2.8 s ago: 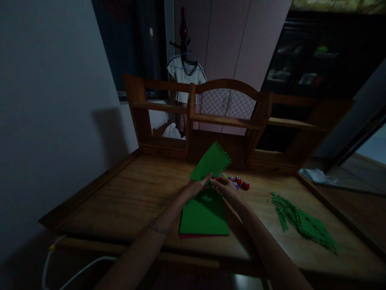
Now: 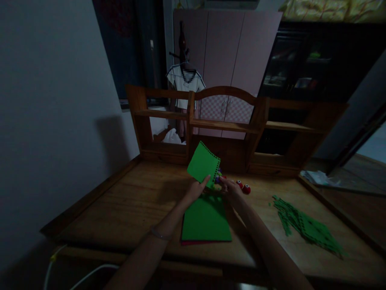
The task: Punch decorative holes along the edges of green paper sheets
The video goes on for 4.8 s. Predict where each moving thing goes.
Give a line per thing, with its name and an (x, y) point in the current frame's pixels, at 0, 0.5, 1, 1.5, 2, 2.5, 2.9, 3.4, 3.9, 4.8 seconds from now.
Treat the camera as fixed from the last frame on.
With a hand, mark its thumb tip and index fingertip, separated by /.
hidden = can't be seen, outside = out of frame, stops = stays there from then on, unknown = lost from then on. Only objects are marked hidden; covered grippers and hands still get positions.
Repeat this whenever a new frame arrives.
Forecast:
green paper sheet with punched edges: (204, 164) (207, 164) (208, 164) (206, 163) (202, 162) (200, 157) (194, 160) (201, 163) stops
left hand: (209, 178)/(209, 181) (208, 176)/(208, 173) (208, 176)/(209, 175) (208, 175)/(208, 175) (206, 175)/(207, 178) (201, 172)/(201, 184) (201, 171)/(204, 183) (207, 177)/(208, 187) unknown
right hand: (222, 178)/(221, 182) (221, 177)/(219, 184) (219, 178)/(218, 185) (221, 177)/(218, 183) (223, 179)/(221, 178) (220, 181)/(219, 176) (219, 182)/(218, 177) (220, 180)/(219, 177) (221, 179)/(218, 180) (216, 184)/(215, 182)

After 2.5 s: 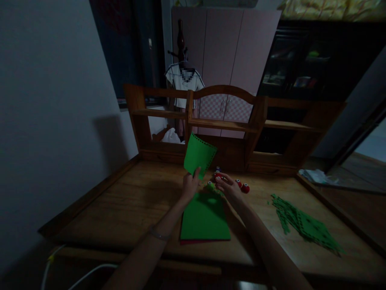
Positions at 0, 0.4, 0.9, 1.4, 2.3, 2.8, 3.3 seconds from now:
green paper sheet with punched edges: (199, 156) (193, 159) (200, 163) (201, 162) (202, 161) (209, 172) (203, 164)
left hand: (200, 171)/(200, 183) (200, 171)/(203, 182) (206, 176)/(207, 186) unknown
right hand: (219, 180)/(218, 175) (218, 181)/(217, 176) (219, 180)/(218, 177) (220, 178)/(217, 179) stops

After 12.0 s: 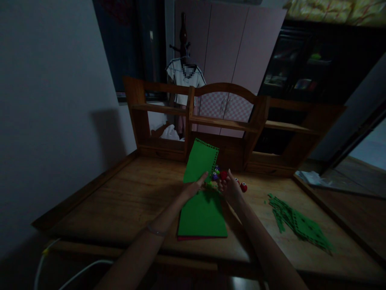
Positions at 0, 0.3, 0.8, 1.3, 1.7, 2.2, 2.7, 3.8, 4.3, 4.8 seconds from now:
red craft punch: (224, 176) (225, 179) (226, 178) (221, 180) (218, 182) (219, 184) stops
right hand: (229, 171)/(222, 176) (228, 173)/(226, 182) (228, 173)/(228, 183) (223, 174)/(220, 180) (216, 183)/(217, 180) (217, 184)/(216, 182) (219, 179)/(218, 178) (218, 180)/(216, 180) (230, 180)/(232, 180) (231, 183)/(234, 185)

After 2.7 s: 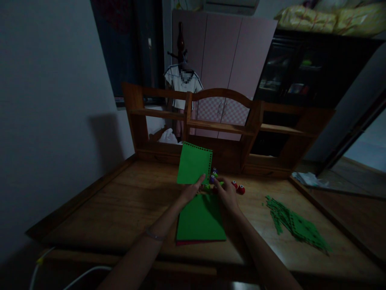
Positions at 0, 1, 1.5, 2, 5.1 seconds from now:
green paper sheet with punched edges: (194, 165) (202, 168) (198, 168) (198, 167) hidden
purple craft punch: hidden hidden (227, 184) (226, 185) (212, 178)
left hand: (204, 177)/(205, 179) (207, 180)/(210, 189) stops
right hand: (217, 182)/(216, 181) (215, 183)/(214, 183) (227, 183)/(230, 183) (229, 185)/(232, 187) (214, 185)/(215, 179)

